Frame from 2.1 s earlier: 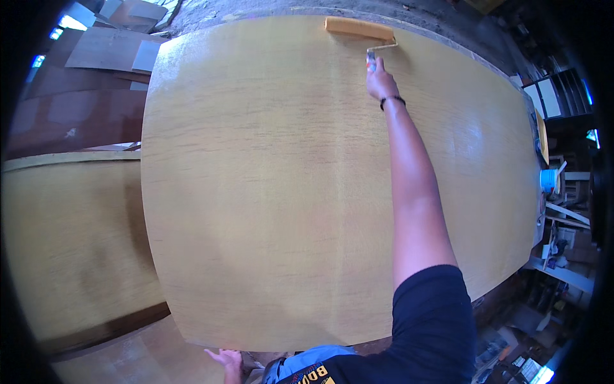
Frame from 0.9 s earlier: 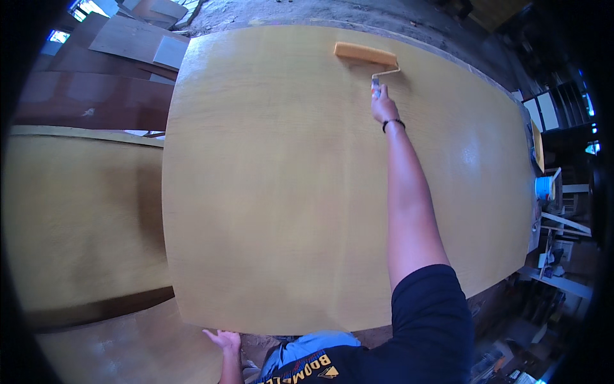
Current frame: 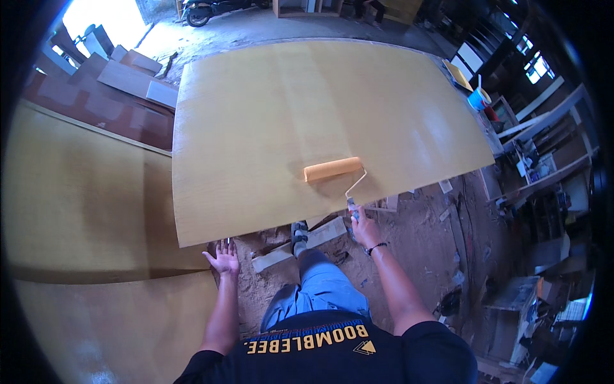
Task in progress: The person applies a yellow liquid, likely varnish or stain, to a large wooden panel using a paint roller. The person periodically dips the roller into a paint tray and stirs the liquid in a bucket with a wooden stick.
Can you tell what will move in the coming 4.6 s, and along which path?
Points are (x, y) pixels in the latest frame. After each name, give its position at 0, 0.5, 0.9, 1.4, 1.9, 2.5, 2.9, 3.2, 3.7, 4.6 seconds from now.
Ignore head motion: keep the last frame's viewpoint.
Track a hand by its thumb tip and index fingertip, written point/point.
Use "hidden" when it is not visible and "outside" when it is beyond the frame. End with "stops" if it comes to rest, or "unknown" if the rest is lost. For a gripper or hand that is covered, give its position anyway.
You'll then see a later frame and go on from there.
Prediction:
orange paint roller: (335, 170) (352, 220) (380, 209) (379, 183) (380, 186) (339, 82) (327, 53) (323, 44) (322, 44) (351, 105)
left hand: (201, 253)/(219, 240) (235, 285)/(252, 286) (235, 276)/(251, 278) (239, 269)/(256, 271) (239, 263)/(258, 261) (243, 251)/(265, 240) (254, 256)/(272, 244) (260, 257)/(274, 247) (262, 259)/(276, 249) (244, 245)/(264, 238)
right hand: (354, 219)/(358, 207) (372, 271)/(379, 258) (395, 264)/(401, 253) (392, 234)/(398, 225) (395, 234)/(401, 224) (349, 111)/(353, 104) (334, 74)/(338, 70) (330, 61)/(335, 55) (331, 63)/(333, 59) (368, 144)/(371, 135)

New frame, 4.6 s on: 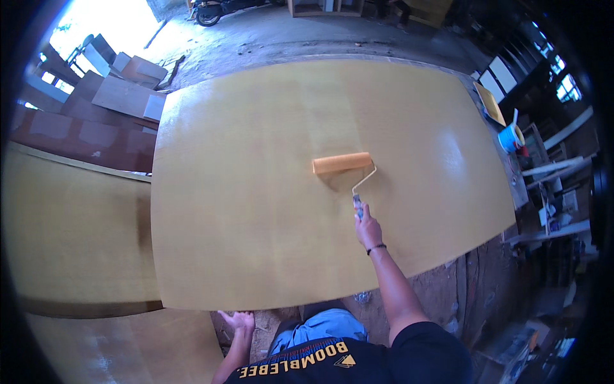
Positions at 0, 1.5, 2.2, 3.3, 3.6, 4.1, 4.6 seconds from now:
orange paint roller: (343, 163) (397, 270) (397, 243) (362, 93) (353, 72) (350, 63) (361, 86)
left hand: (217, 310)/(239, 299) (281, 316)/(290, 313) (270, 300)/(290, 289) (276, 318)/(289, 303) (277, 319)/(289, 308) (280, 306)/(296, 307) (276, 310)/(285, 303)
right hand: (356, 218)/(363, 206) (403, 322)/(407, 315) (406, 285)/(402, 294) (366, 116)/(367, 130) (356, 90)/(357, 102) (351, 76)/(354, 88) (367, 104)/(368, 121)

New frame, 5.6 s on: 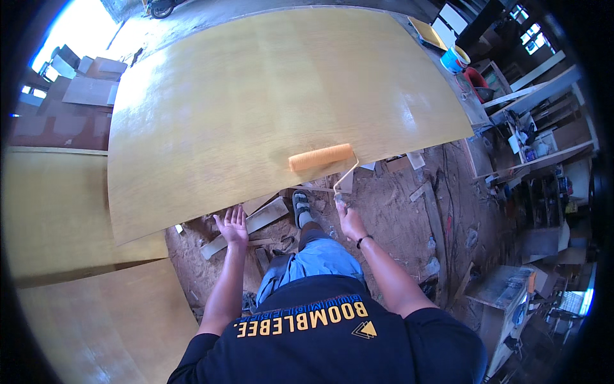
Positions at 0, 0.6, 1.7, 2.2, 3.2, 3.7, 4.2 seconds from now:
orange paint roller: (322, 157) (354, 163) (317, 50) (297, 15) (309, 36) (340, 109) (358, 159)
left hand: (213, 215)/(230, 208) (213, 215)/(231, 208) (217, 217)/(231, 215) (217, 228)/(234, 235) (218, 222)/(232, 220) (223, 208)/(234, 202) (240, 224)/(253, 219)
right hand: (340, 204)/(344, 217) (372, 215)/(369, 230) (327, 73)/(329, 89) (301, 26)/(303, 38) (318, 54)/(321, 69) (358, 144)/(361, 162) (377, 205)/(377, 214)

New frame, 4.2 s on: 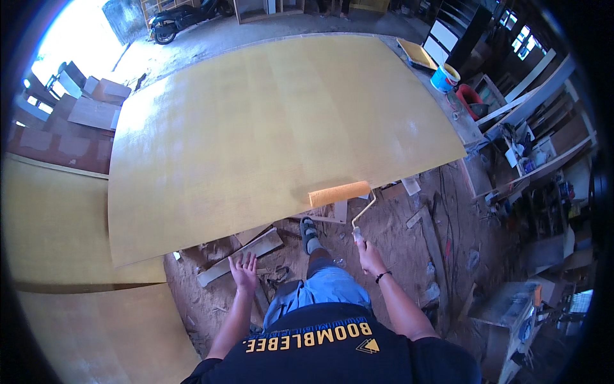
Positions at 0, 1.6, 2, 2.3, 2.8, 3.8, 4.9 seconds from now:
orange paint roller: (340, 194) (266, 51) (270, 54) (273, 68) (314, 147) (367, 179) (305, 50)
left hand: (228, 258)/(242, 253) (223, 253)/(238, 259) (223, 253)/(239, 259) (223, 251)/(238, 252) (224, 236)/(234, 233) (231, 236)/(234, 233) (228, 269)/(230, 270)
right hand: (360, 238)/(362, 247) (271, 63)/(272, 72) (275, 65)/(279, 79) (287, 82)/(292, 98) (334, 184)/(339, 198) (385, 224)/(387, 229) (312, 64)/(315, 73)

